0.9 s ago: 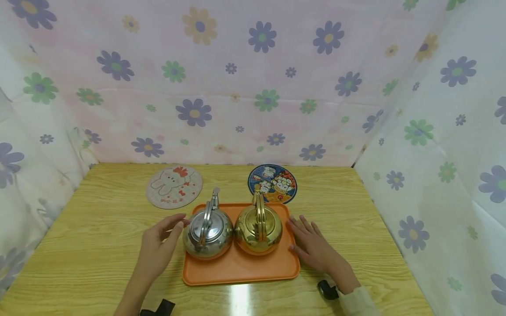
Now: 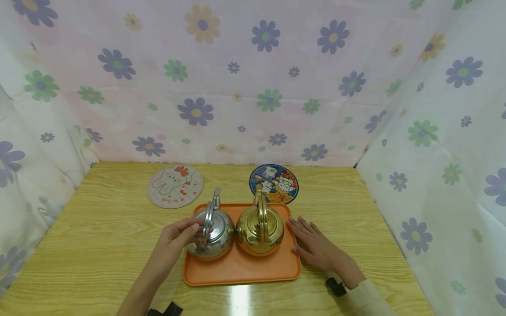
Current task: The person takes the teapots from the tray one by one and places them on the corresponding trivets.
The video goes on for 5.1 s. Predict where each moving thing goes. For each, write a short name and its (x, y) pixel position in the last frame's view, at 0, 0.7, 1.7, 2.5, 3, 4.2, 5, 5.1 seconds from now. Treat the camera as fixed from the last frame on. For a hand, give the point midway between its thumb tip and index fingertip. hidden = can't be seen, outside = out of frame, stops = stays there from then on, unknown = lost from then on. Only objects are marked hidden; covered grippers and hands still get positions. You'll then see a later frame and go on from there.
silver teapot: (210, 232) (211, 233) (212, 232) (210, 233) (207, 229) (201, 227) (197, 222) (196, 221)
left hand: (198, 222) (206, 216) (206, 218) (203, 218) (200, 216) (190, 206) (187, 201) (185, 200)

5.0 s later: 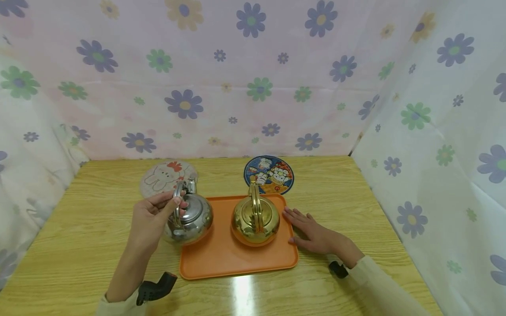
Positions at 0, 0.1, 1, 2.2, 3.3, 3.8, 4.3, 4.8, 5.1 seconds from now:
silver teapot: (189, 217) (188, 216) (181, 204) (177, 200) (173, 192) (171, 190) (169, 186) (168, 183) (167, 182)
left hand: (178, 196) (176, 195) (170, 181) (163, 178) (158, 172) (159, 170) (155, 169) (153, 165) (154, 163)

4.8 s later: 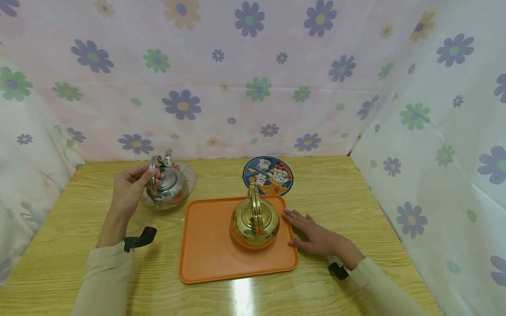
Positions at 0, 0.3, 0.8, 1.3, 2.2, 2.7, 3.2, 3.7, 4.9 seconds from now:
left hand: (150, 167) (152, 165) (149, 159) (149, 156) (147, 159) (147, 159) (145, 159) (144, 162) (184, 220)

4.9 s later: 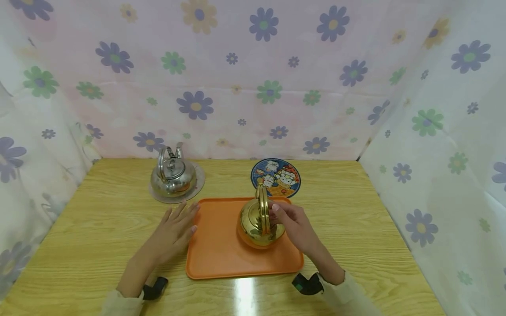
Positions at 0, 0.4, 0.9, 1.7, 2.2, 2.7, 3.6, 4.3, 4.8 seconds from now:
gold teapot: (261, 221) (261, 221) (261, 220) (261, 221) (261, 220) (261, 220) (261, 215) (261, 209) (263, 204)
right hand: (262, 205) (255, 203) (252, 206) (253, 204) (253, 203) (252, 205) (255, 197) (258, 192) (259, 187)

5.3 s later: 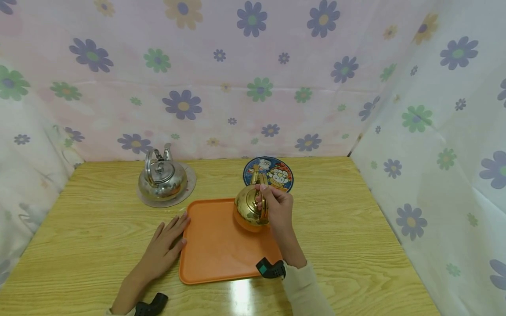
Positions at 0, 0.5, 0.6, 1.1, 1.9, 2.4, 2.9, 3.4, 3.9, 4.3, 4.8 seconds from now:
gold teapot: (257, 205) (257, 203) (257, 203) (258, 198) (260, 194) (262, 190) (263, 188) (264, 185) (264, 183) (265, 180) (266, 176)
right hand: (253, 187) (254, 185) (254, 184) (254, 181) (257, 175) (257, 172) (257, 168) (258, 166) (259, 164) (258, 160) (260, 156)

